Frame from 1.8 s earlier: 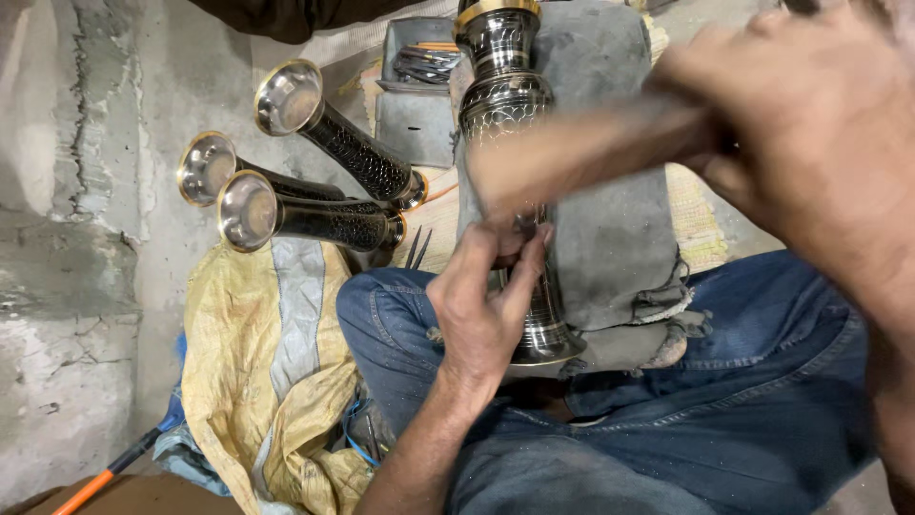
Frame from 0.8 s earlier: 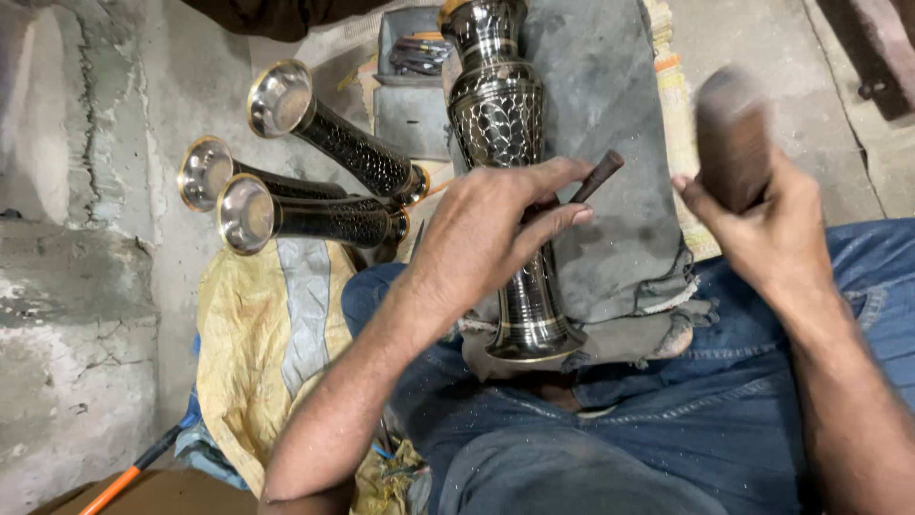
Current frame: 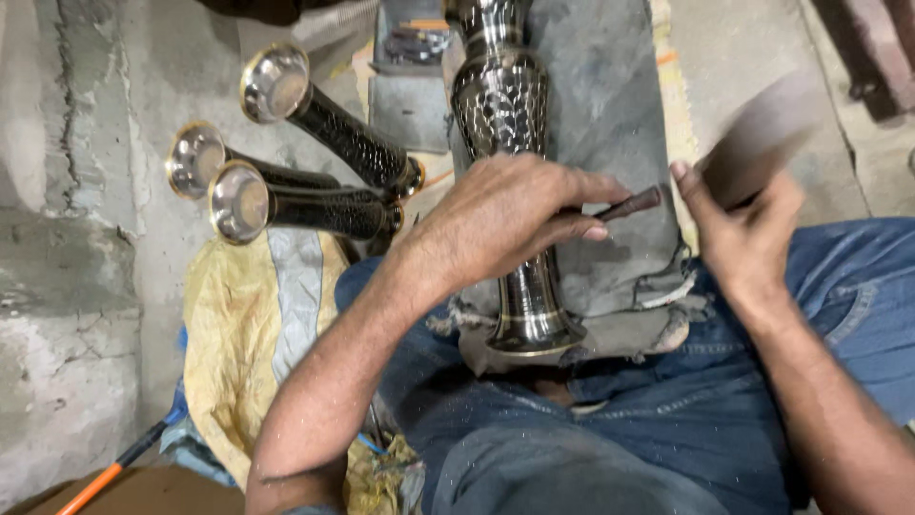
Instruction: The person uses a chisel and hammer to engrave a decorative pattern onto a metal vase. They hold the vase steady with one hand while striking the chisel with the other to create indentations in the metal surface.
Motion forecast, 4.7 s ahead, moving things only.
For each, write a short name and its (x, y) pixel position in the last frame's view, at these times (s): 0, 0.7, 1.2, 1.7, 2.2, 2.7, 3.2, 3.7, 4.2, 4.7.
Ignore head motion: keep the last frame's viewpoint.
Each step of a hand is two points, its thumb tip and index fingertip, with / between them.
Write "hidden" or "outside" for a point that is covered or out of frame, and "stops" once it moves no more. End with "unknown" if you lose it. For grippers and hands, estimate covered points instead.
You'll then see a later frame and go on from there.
wooden block mallet: (755, 149) (710, 138) (611, 137) (586, 101) (655, 113) (718, 125) (750, 156) (682, 121) (569, 157) (515, 168)
small metal chisel: (618, 210) (570, 185) (503, 199) (493, 196) (533, 174) (575, 175) (591, 189) (547, 173) (458, 236) (440, 243)
left hand: (601, 242)/(626, 198) (569, 224)/(570, 171) (525, 214)/(497, 181) (520, 215)/(488, 204) (545, 199)/(527, 153) (571, 209)/(566, 158) (577, 221)/(594, 169) (546, 210)/(542, 155) (481, 256)/(451, 222) (455, 255)/(429, 231)
right hand: (676, 180)/(694, 187) (680, 187)/(706, 158) (646, 140)/(664, 96) (637, 110)/(645, 54) (675, 140)/(703, 95) (690, 190)/(721, 190) (700, 180)/(739, 172) (684, 164)/(706, 121) (600, 170)/(602, 125) (558, 176)/(532, 114)

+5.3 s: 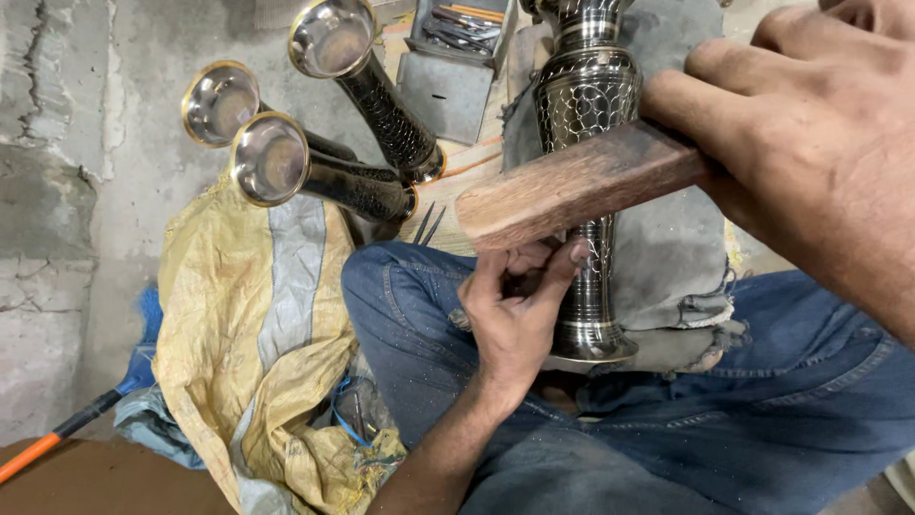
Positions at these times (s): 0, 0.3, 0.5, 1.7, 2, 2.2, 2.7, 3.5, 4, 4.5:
wooden block mallet: (608, 176) (631, 185) (653, 170) (838, 162) (771, 229) (776, 246) (780, 263) (829, 244) (799, 285) (859, 166)
small metal chisel: (549, 250) (549, 263) (566, 241) (670, 218) (681, 227) (693, 249) (695, 259) (688, 234) (684, 269) (633, 217)
left hand: (571, 251)/(544, 252) (585, 254)/(553, 241) (596, 248)/(564, 233) (659, 257)/(661, 206) (669, 266)/(683, 217) (674, 282)/(695, 238) (671, 287)/(695, 248) (664, 269)/(685, 224) (652, 288)/(687, 257) (614, 259)/(624, 215)
right hand: (685, 164)/(669, 99) (703, 147)/(687, 98) (720, 146)/(716, 95) (771, 229)/(792, 199) (767, 252)/(805, 231) (777, 260)/(809, 253) (784, 254)/(802, 265) (788, 253)/(829, 244) (797, 243)/(825, 252) (761, 205)/(782, 206)

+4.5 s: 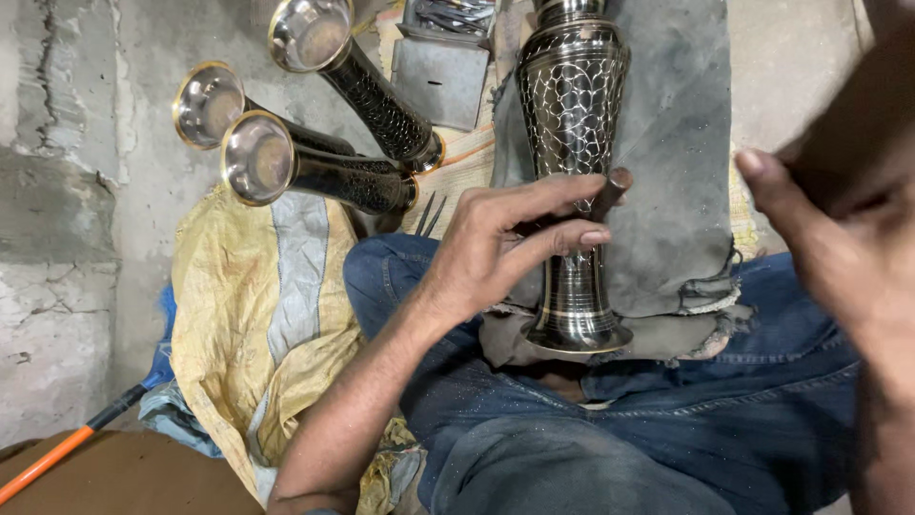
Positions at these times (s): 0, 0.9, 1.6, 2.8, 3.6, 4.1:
wooden block mallet: (861, 129) (791, 193) (764, 195) (734, 159) (771, 286) (636, 352)
small metal chisel: (606, 199) (678, 214) (670, 218) (651, 201) (660, 191) (569, 190)
large engraved black metal vase: (573, 163) (573, 163) (573, 163) (573, 163) (573, 163) (570, 144)
left hand: (587, 246)/(597, 197) (655, 258)/(669, 207) (661, 253)/(667, 198) (651, 242)/(640, 193) (645, 231)/(653, 184) (583, 223)/(558, 174)
right hand: (752, 178)/(776, 179) (779, 213)/(828, 171) (780, 216)/(803, 204) (762, 184)/(782, 145) (750, 297)/(782, 278) (660, 370)/(665, 300)

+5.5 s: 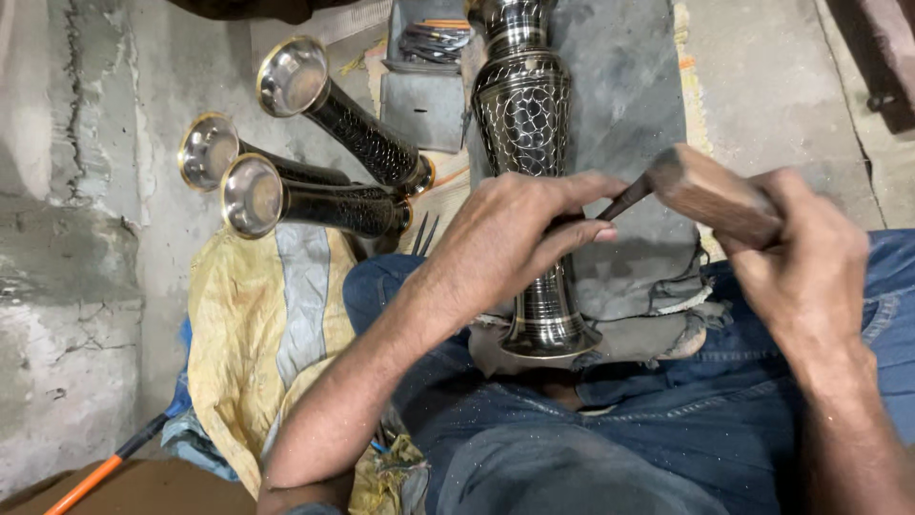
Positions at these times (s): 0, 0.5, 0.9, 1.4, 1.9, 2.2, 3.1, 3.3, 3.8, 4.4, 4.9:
wooden block mallet: (722, 197) (829, 208) (754, 234) (702, 156) (607, 138) (534, 132) (623, 117) (659, 124) (712, 171) (815, 167) (742, 152)
small metal chisel: (623, 202) (637, 235) (634, 243) (592, 196) (512, 208) (482, 215) (523, 187) (545, 178) (593, 189) (606, 213) (598, 203)
left hand: (603, 241)/(616, 192) (615, 266)/(640, 224) (609, 273)/(645, 233) (578, 237)/(585, 191) (528, 232)/(506, 198) (507, 229)/(479, 226) (538, 217)/(517, 176) (556, 217)/(539, 170) (577, 227)/(584, 185) (579, 247)/(604, 203) (574, 244)/(593, 198)
right hand: (717, 223)/(743, 199) (739, 206)/(761, 219) (724, 214)/(747, 231) (717, 185)/(729, 165) (650, 146)/(663, 98) (587, 106)/(563, 63) (674, 129)/(676, 79) (685, 138)/(700, 96) (709, 206)/(734, 166) (731, 200)/(759, 195) (716, 198)/(748, 200)

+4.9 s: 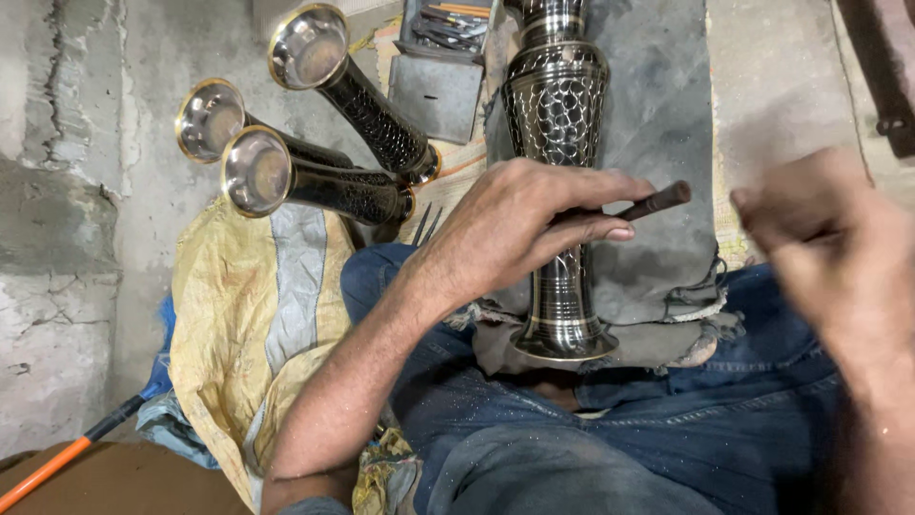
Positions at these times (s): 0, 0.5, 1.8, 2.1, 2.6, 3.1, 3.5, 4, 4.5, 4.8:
wooden block mallet: (786, 164) (677, 114) (538, 82) (630, 103) (802, 115) (828, 150) (742, 40) (564, 93) (516, 127) (593, 355)
small metal chisel: (646, 206) (575, 177) (488, 196) (534, 176) (593, 184) (603, 205) (551, 167) (488, 193) (481, 209) (410, 204)
left hand: (617, 247)/(639, 201) (575, 214)/(564, 168) (516, 215)/(491, 203) (539, 209)/(523, 169) (568, 222)/(588, 169) (574, 237)/(603, 193) (536, 211)/(539, 164) (501, 210)/(489, 177) (488, 220)/(475, 201) (420, 205)/(414, 193)
right hand: (755, 210)/(786, 215) (710, 141)/(730, 90) (571, 101)/(561, 59) (704, 111)/(689, 53) (754, 160)/(792, 134) (755, 176)/(772, 176) (723, 149)/(727, 110) (619, 87)/(580, 35) (581, 123)/(571, 75) (614, 380)/(608, 299)

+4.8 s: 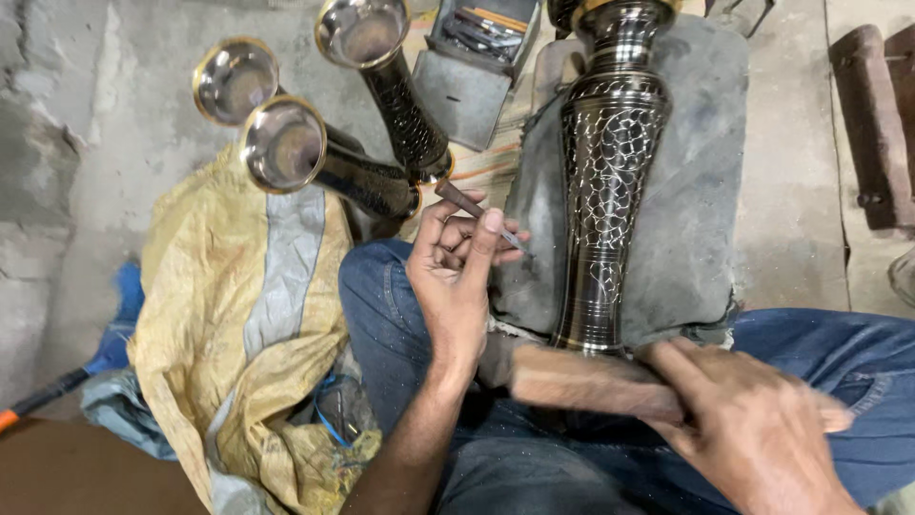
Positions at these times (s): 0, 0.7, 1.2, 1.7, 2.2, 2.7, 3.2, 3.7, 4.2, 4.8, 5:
wooden block mallet: (629, 389) (777, 195) (851, 161) (806, 213) (892, 205) (890, 193) (800, 157) (739, 197) (720, 192) (745, 166) (773, 171)
small metal chisel: (479, 215) (653, 248) (678, 237) (732, 222) (774, 245) (764, 240) (663, 224) (619, 251) (593, 260) (633, 219) (678, 215)
left hand: (492, 218)/(483, 204) (675, 261)/(657, 221) (688, 267)/(675, 236) (722, 262)/(723, 208) (750, 282)/(766, 234) (747, 277)/(757, 225) (676, 263)/(654, 209) (650, 264)/(627, 226) (631, 258)/(602, 260) (657, 249)/(640, 205) (683, 253)/(669, 200)
right hand: (647, 416)/(651, 336) (823, 228)/(847, 176) (867, 216)/outside (823, 258)/(866, 230) (815, 228)/(841, 225) (806, 237)/(836, 226) (838, 182)/(904, 139) (815, 201)/(853, 145) (799, 183)/(819, 130) (815, 190)/(834, 139) (810, 208)/(837, 169)

